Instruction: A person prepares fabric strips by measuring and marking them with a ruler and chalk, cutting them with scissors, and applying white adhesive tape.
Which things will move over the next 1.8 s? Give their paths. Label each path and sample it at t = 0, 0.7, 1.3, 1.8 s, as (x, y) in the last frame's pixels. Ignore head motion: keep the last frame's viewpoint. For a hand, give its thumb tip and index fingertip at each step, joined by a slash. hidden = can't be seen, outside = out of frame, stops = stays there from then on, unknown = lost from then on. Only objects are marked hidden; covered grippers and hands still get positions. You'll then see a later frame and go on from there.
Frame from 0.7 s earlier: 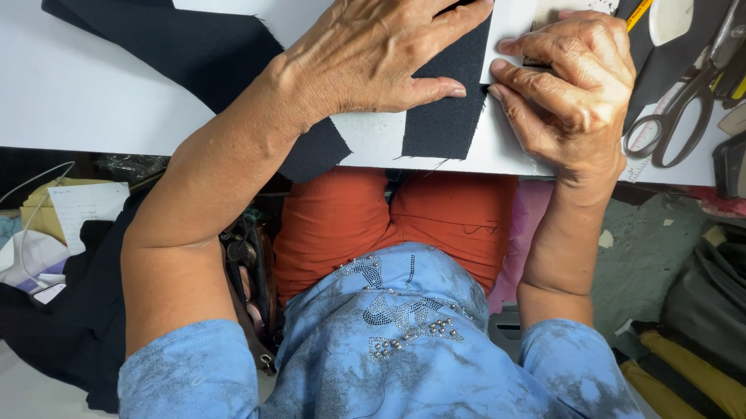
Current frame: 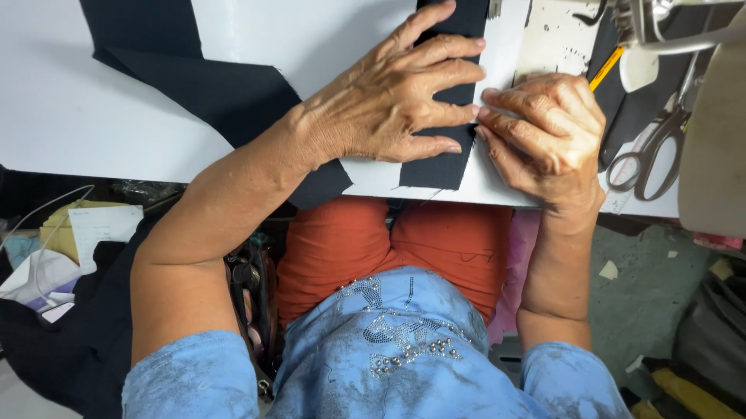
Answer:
straight black fabric strip: (445, 99) (444, 78) (449, 38) (459, 25)
white tape strip: (500, 56) (503, 40) (503, 17) outside
left hand: (461, 151)/(475, 112) (454, 138)/(478, 88) (470, 116)/(475, 41) (477, 99)/(483, 11)
right hand: (478, 120)/(483, 116) (479, 110)/(480, 92) (464, 98)/(487, 49) (475, 73)/(505, 8)

